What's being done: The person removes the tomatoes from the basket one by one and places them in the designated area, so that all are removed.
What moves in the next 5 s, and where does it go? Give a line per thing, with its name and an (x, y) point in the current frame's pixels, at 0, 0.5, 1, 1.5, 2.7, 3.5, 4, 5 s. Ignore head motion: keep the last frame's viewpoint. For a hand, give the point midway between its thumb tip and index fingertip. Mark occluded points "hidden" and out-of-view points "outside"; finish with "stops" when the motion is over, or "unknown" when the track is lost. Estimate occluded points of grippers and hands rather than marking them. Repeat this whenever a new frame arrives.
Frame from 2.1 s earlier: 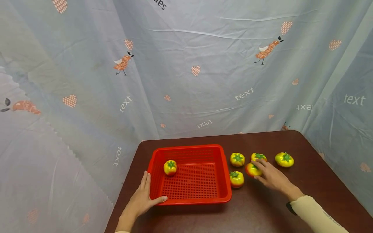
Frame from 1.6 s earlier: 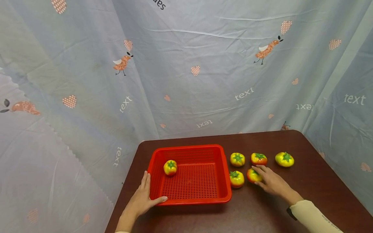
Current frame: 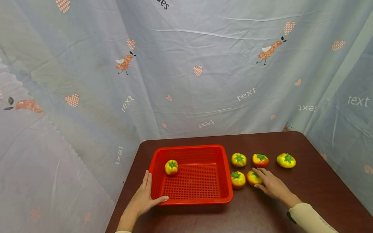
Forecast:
right hand: (245, 176) (245, 172) (239, 162) (220, 150) (178, 160) (165, 166) (163, 168) (160, 168)

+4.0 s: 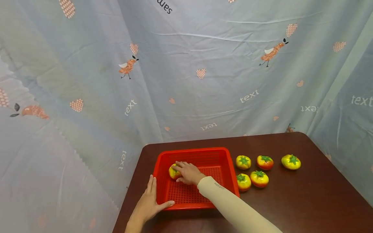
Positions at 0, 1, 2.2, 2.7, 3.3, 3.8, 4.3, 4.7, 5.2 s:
yellow-red tomato: (175, 172) (175, 171) (172, 172) (177, 162) (184, 155) (191, 148) (209, 142) (229, 144) (247, 144)
right hand: (167, 172) (164, 172) (162, 172) (166, 163) (173, 155) (181, 149) (198, 143) (217, 144) (235, 144)

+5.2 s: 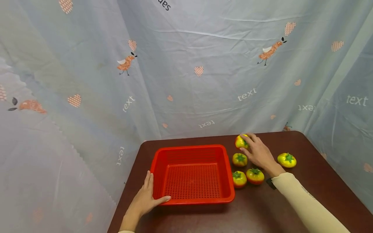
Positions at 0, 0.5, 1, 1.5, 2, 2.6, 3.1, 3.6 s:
yellow-red tomato: (243, 142) (266, 145) (280, 160) (282, 174) stops
right hand: (232, 142) (257, 144) (269, 159) (271, 172) stops

